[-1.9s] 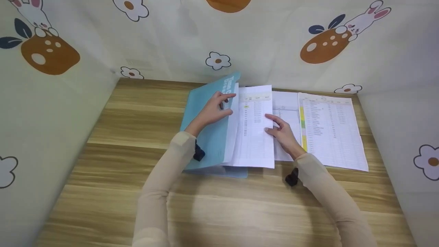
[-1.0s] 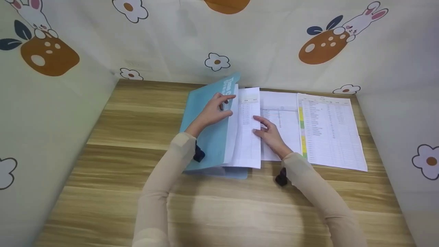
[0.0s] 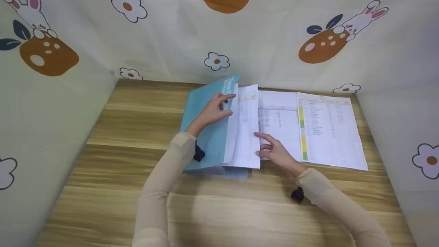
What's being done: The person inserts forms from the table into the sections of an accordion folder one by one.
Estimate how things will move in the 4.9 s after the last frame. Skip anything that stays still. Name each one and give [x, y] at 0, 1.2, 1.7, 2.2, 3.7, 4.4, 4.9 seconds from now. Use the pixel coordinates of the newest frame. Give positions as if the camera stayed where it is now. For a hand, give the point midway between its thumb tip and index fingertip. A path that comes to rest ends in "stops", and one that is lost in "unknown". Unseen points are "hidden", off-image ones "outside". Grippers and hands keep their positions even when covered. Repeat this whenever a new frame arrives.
white form with yellow header: [245, 126] [239, 126] [238, 126] [236, 133] hidden hidden hidden
right hand: [253, 146] [236, 146] [233, 145] [231, 143] [283, 120] [317, 125] [332, 129]

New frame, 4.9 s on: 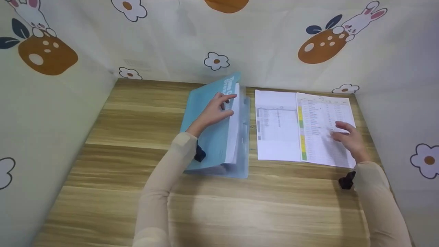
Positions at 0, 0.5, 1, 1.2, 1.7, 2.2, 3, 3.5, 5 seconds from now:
form with yellow and green side stripe: [329, 130] [329, 130] [329, 130] [329, 130] [330, 130] [330, 129] [332, 128] [334, 125] [309, 115]
right hand: [330, 129] [348, 133] [358, 140] [358, 142] [355, 147] [353, 146] [351, 142] [354, 139] [330, 138]

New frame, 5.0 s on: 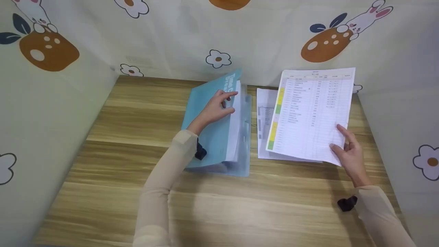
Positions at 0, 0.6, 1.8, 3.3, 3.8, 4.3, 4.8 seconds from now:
form with yellow and green side stripe: [311, 115] [296, 114] [285, 117] [275, 124] [265, 124] stops
right hand: [331, 138] [314, 138] [302, 140] [293, 144] [285, 142] stops

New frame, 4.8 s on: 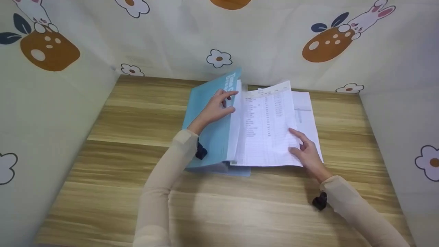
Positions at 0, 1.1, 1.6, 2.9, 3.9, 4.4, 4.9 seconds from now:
form with yellow and green side stripe: [265, 126] [259, 123] [256, 125] [250, 128] [247, 128] stops
right hand: [286, 141] [279, 139] [270, 141] [253, 143] [246, 144] [243, 147] [241, 145]

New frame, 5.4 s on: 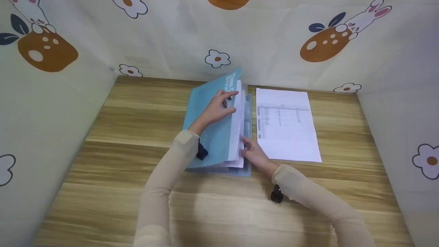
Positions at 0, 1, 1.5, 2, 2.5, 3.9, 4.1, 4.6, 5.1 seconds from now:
right hand: [236, 145] [232, 144] [246, 140] [269, 130] [294, 124] [313, 139] [313, 140] [311, 140] [310, 141]

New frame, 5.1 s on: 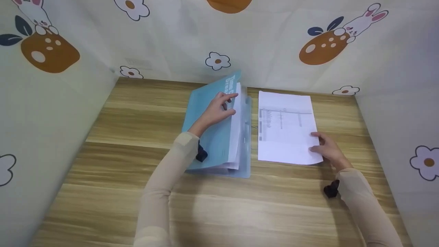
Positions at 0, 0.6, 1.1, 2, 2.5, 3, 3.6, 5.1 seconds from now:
white form with gray table: [287, 127] [288, 127] [289, 124] [291, 122] [284, 124] [285, 126] [283, 126] [273, 128]
right hand: [309, 143] [306, 144] [309, 144] [306, 145] [301, 146] [302, 148] [300, 149] [293, 149]

